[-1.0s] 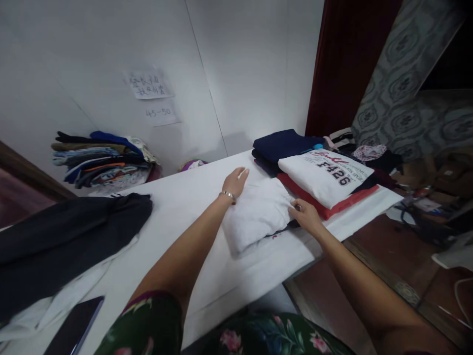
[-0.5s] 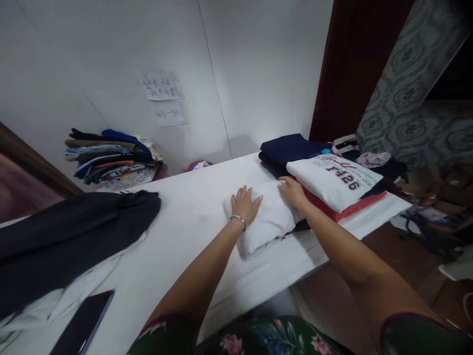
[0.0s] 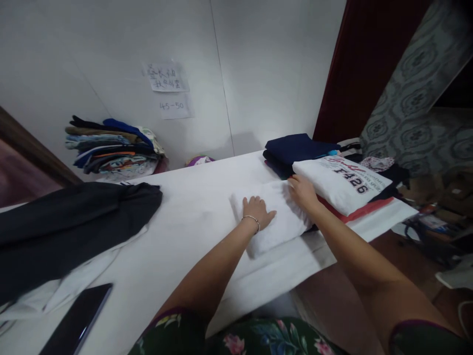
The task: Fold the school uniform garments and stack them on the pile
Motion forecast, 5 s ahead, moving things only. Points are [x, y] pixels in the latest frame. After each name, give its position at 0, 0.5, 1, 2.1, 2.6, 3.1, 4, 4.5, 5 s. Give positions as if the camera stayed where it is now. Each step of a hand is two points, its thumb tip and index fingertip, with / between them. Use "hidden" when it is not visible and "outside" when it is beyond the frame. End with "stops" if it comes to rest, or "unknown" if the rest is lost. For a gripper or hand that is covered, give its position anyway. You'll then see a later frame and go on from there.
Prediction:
folded white school garment: [273, 214] [272, 217] [270, 212] [236, 224] [239, 226] [238, 226] [243, 221] stops
left hand: [276, 210]/[265, 202] [267, 205]/[261, 197] [252, 215]/[240, 208] [220, 243]/[216, 247] [237, 249]/[232, 256] [209, 238]/[211, 235] [218, 222]/[213, 210] [214, 216]/[209, 209] unknown
right hand: [287, 187]/[285, 182] [275, 190]/[276, 184] [286, 189]/[290, 184] [241, 190]/[249, 196] [247, 196]/[253, 199] [238, 190]/[245, 196] [241, 209]/[241, 198] [269, 210]/[277, 199] [264, 207]/[274, 189]

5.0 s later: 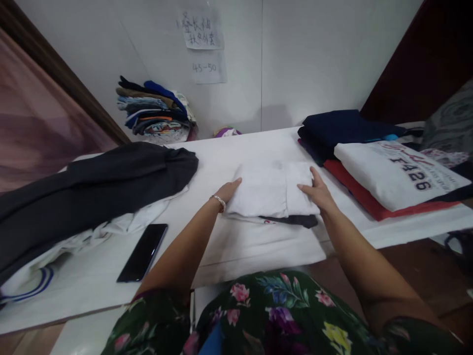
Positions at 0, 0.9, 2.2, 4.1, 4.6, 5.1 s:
folded white school garment: [271, 192] [269, 194] [266, 199] stops
right hand: [297, 186]/[308, 169] [297, 217]/[289, 205] [268, 173]/[271, 169] [277, 192]/[278, 179] stops

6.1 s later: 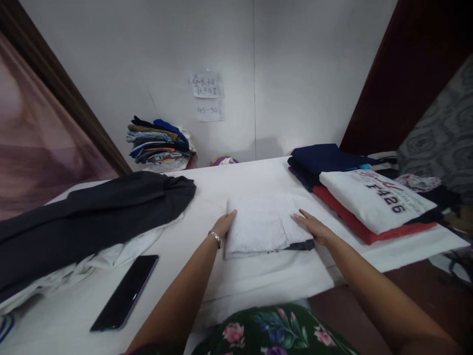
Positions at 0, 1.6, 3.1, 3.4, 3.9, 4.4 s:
folded white school garment: [265, 225] [374, 182] [379, 182] stops
left hand: [237, 210]/[237, 215] [356, 176]/[342, 182] [300, 230]/[297, 233] [295, 231]/[294, 233] [305, 244]/[299, 246] [239, 234]/[242, 235]
right hand: [294, 214]/[296, 209] [381, 163]/[382, 158] [342, 181]/[348, 168] [345, 188]/[348, 170] [325, 198]/[322, 183] [260, 240]/[251, 233]

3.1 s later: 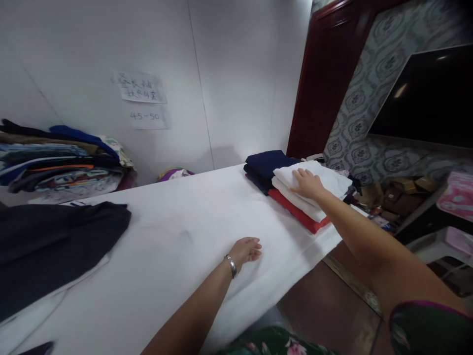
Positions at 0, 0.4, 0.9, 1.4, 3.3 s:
dark gray blazer: [48, 247] [48, 247] [48, 247] [48, 247] [200, 217]
left hand: [261, 239]/[259, 243] [256, 241]/[256, 243] [266, 253]/[262, 256] [195, 264]/[198, 265] [257, 188]/[256, 190]
right hand: [288, 185]/[292, 173] [292, 190]/[292, 174] [277, 202]/[274, 188] [222, 262]/[211, 257] [261, 205]/[249, 206]

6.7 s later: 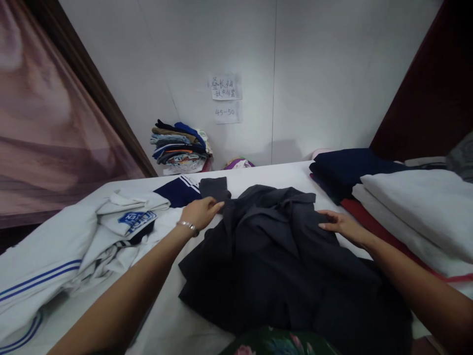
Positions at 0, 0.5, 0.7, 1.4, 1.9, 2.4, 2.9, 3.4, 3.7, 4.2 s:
dark gray blazer: [281, 258] [291, 263] [288, 264] [280, 219] [271, 233] [273, 239] [274, 237] [283, 247] [284, 250] [275, 248]
left hand: [224, 206]/[218, 209] [259, 194]/[253, 192] [250, 190]/[249, 191] unknown
right hand: [319, 225]/[312, 213] [321, 209]/[323, 207] [309, 217]/[315, 211] [361, 134]/[366, 124] [288, 161]/[288, 151] [314, 264]/[308, 250] [332, 257]/[319, 241] [353, 265]/[346, 249] [337, 261]/[335, 239] [351, 274]/[352, 252]

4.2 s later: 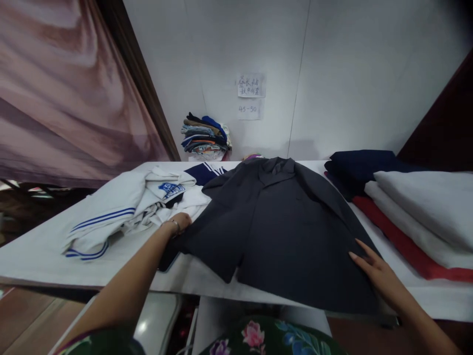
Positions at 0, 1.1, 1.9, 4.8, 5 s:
left hand: [195, 218]/[192, 219] [253, 228]/[251, 220] [253, 230]/[251, 222] [214, 189]/[208, 188] [213, 177]/[210, 175]
right hand: [349, 252]/[354, 239] [351, 232]/[350, 230] unknown

